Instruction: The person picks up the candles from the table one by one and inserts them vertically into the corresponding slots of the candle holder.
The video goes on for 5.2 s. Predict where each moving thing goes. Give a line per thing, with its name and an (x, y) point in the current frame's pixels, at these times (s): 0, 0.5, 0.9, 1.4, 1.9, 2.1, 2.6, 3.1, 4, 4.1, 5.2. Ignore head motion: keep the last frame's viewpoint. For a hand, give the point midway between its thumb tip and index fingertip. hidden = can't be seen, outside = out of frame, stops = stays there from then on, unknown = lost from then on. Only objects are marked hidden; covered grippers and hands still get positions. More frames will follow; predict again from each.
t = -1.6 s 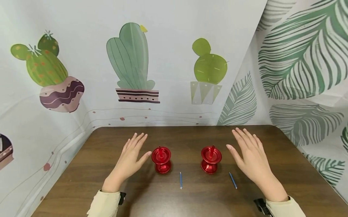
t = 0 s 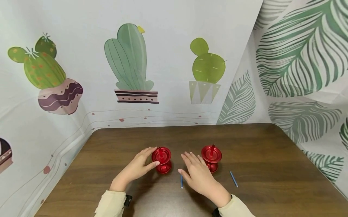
thin blue candle: (182, 181) (182, 181) (182, 181) (180, 177) (179, 174) (177, 166) (172, 149) (163, 139) (159, 144) stops
right hand: (181, 164) (180, 172) (181, 179) (184, 178) (183, 173) (182, 167) (175, 152) (163, 142) (158, 145) (157, 145) (160, 149)

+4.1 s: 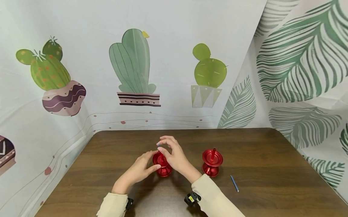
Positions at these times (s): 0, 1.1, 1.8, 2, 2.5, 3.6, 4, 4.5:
left hand: (160, 159) (156, 155) (171, 147) (176, 146) (194, 149) (210, 155) (212, 158) (212, 159)
right hand: (158, 148) (162, 151) (183, 147) (189, 147) (213, 148) (229, 164) (231, 176) (234, 184)

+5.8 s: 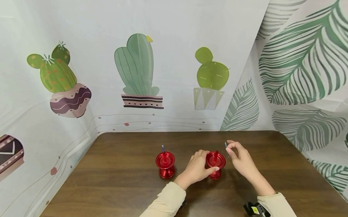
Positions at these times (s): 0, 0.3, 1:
thin blue candle: (227, 148) (220, 144) (217, 147)
right hand: (228, 150) (221, 144) (218, 147)

